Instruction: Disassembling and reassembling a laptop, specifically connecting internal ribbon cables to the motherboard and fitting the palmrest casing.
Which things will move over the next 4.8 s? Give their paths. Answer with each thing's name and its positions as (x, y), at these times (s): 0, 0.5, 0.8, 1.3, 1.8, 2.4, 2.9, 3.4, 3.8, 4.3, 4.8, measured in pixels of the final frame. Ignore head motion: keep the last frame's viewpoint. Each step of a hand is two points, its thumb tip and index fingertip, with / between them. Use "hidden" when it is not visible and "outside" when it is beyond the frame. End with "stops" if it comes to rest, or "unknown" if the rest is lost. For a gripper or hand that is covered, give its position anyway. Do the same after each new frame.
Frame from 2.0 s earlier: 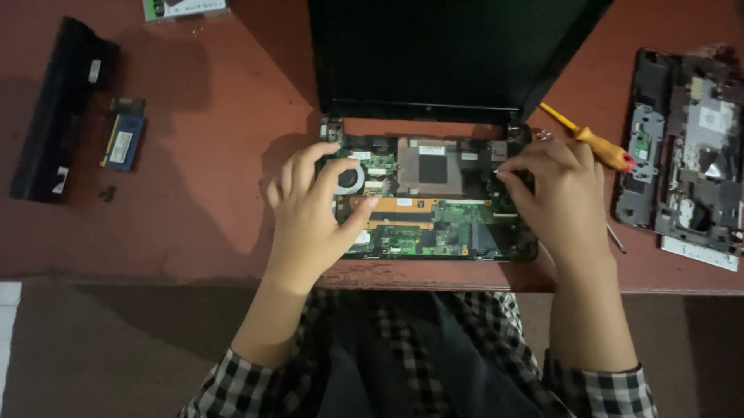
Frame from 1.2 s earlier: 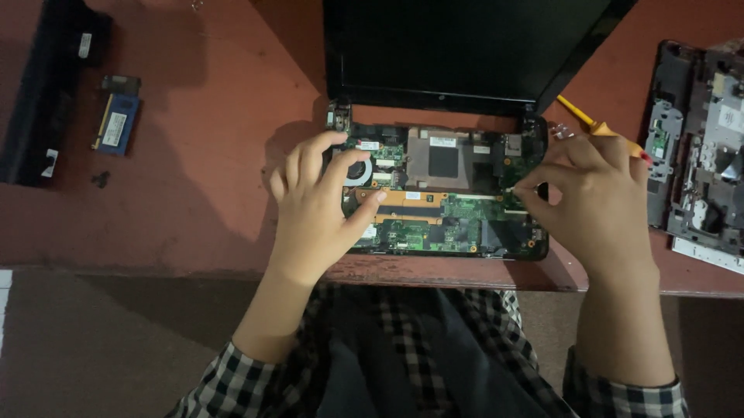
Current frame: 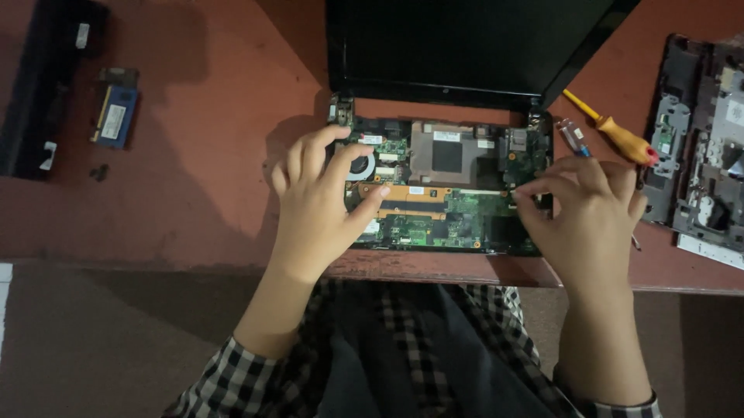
left hand: (381, 190)/(368, 159) (381, 189)/(368, 158) (381, 190)/(370, 159) (382, 190)/(369, 159) (383, 189)/(370, 158) (383, 190)/(371, 161) (382, 190)/(371, 161) (410, 194)/(422, 160) (507, 188)/(516, 186) (504, 189)/(521, 182) (501, 188)/(517, 179)
right hand: (524, 194)/(527, 196) (531, 190)/(533, 190) (536, 186)/(537, 190) (537, 178)/(537, 185) (528, 200)/(527, 192) (535, 198)/(527, 192) (538, 199)/(524, 190) (535, 199)/(529, 188) (527, 205)/(526, 191) (535, 205)/(534, 197) (527, 207)/(523, 192)

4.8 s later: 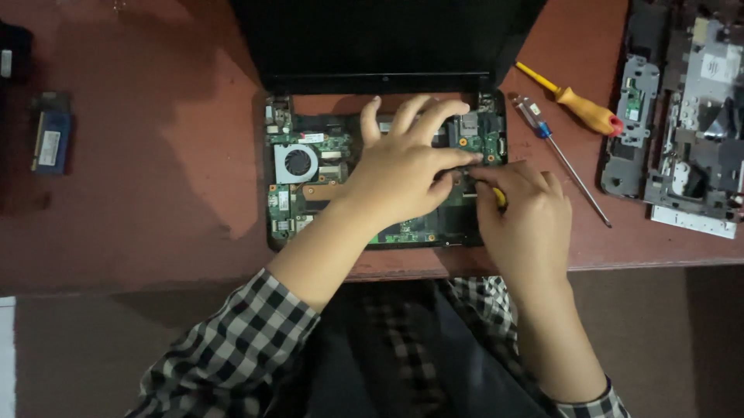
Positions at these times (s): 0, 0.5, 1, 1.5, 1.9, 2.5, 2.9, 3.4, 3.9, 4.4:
yellow coin-cell CMOS battery: (499, 195) (510, 196) (523, 196) (536, 197) (532, 186) (531, 192) (528, 195) (505, 186) (494, 179) (493, 179)
left hand: (449, 175)/(464, 163) (448, 174)/(465, 168) (446, 175)/(471, 165) (449, 173)/(464, 175) (452, 168)/(453, 166) (442, 160)/(465, 162) (463, 136)/(475, 150) (465, 142)/(481, 150) (462, 144)/(477, 147) (467, 138)/(483, 141)
right hand: (481, 191)/(475, 176) (485, 181)/(485, 163) (504, 187)/(515, 180) (523, 186)/(514, 178) (508, 181)/(506, 174) (512, 183)/(508, 179) (503, 189)/(502, 179) (494, 180)/(487, 175) (488, 179)/(483, 177) (482, 178)/(481, 177)

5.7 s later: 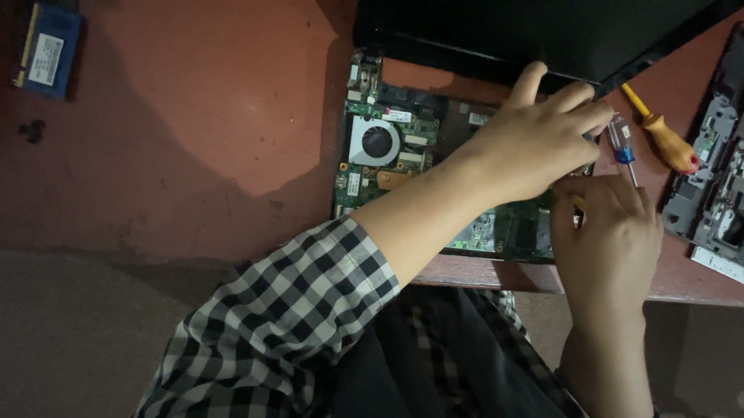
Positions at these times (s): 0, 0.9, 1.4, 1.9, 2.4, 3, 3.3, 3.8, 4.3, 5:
yellow coin-cell CMOS battery: (579, 203) (582, 205) (586, 199) (582, 200) (573, 173) (571, 178) (568, 176) (563, 176) (561, 183) (563, 184)
left hand: (556, 155)/(576, 158) (539, 167)/(546, 172) (553, 185)/(552, 189) (552, 176)/(553, 189) (568, 167)/(598, 166) (567, 184)/(581, 182) (566, 185)/(598, 176) (562, 164)/(566, 174) (556, 175)/(550, 175) (563, 174)/(559, 185)
right hand: (579, 192)/(561, 189) (561, 196)/(562, 185) (575, 196)/(596, 193) (581, 202)/(592, 195) (565, 170)/(590, 164) (592, 176)/(604, 163) (599, 170)/(608, 161) (572, 167)/(588, 164) (577, 197)/(590, 183) (586, 204)/(587, 196)

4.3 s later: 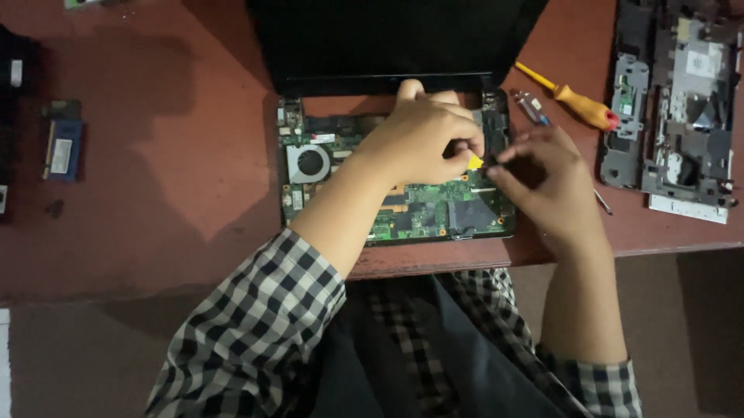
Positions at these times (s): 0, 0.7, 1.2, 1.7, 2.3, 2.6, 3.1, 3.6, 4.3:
left hand: (467, 157)/(463, 158) (470, 154)/(471, 164) (473, 148)/(468, 156) (389, 146)/(395, 127) (321, 187)/(292, 114) (319, 186)/(286, 113) (318, 185)/(283, 115) (317, 189)/(286, 119) (315, 185)/(285, 112)
right hand: (492, 171)/(501, 157) (504, 176)/(501, 169) (505, 171)/(500, 165) (520, 175)/(501, 150) (491, 195)/(482, 158) (481, 198)/(479, 168) (506, 198)/(517, 158) (537, 202)/(550, 173) (588, 163)/(645, 142)

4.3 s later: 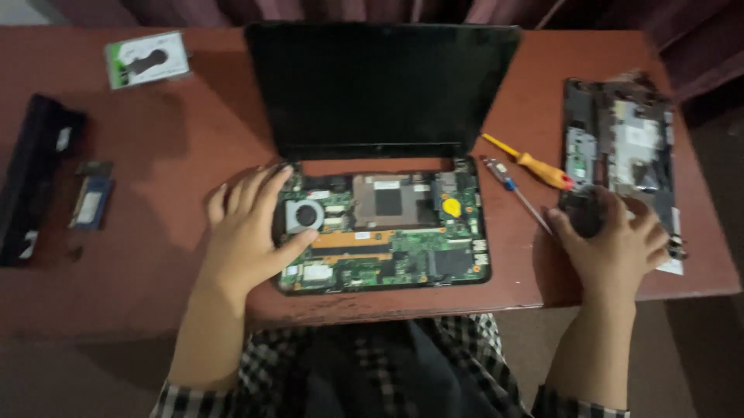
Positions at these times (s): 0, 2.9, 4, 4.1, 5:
black palmrest casing with touchpad: (620, 163) (660, 251) (370, 220) (370, 228) (332, 157)
left hand: (310, 232)/(287, 170) (436, 315)/(443, 264) (261, 229)/(270, 206) (275, 228)/(281, 203) (216, 210)/(213, 190)
right hand: (552, 214)/(600, 196) (663, 273)/(689, 248) (507, 256)/(518, 215) (498, 257)/(511, 212) (488, 179)/(486, 175)

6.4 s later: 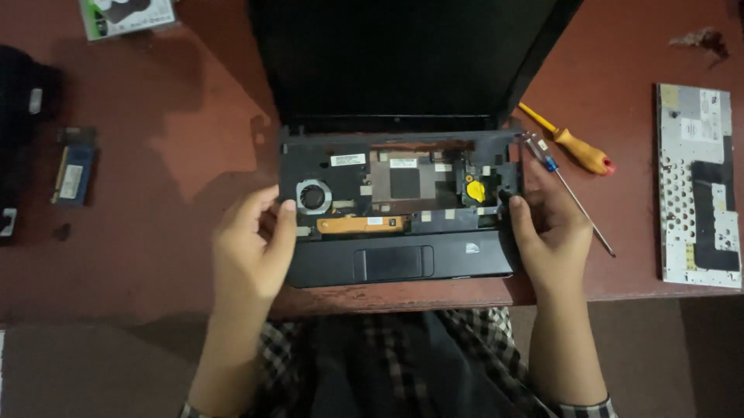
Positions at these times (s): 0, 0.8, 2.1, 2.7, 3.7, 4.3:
left hand: (291, 205)/(282, 186) (284, 205)/(277, 168) (277, 197)/(279, 166) stops

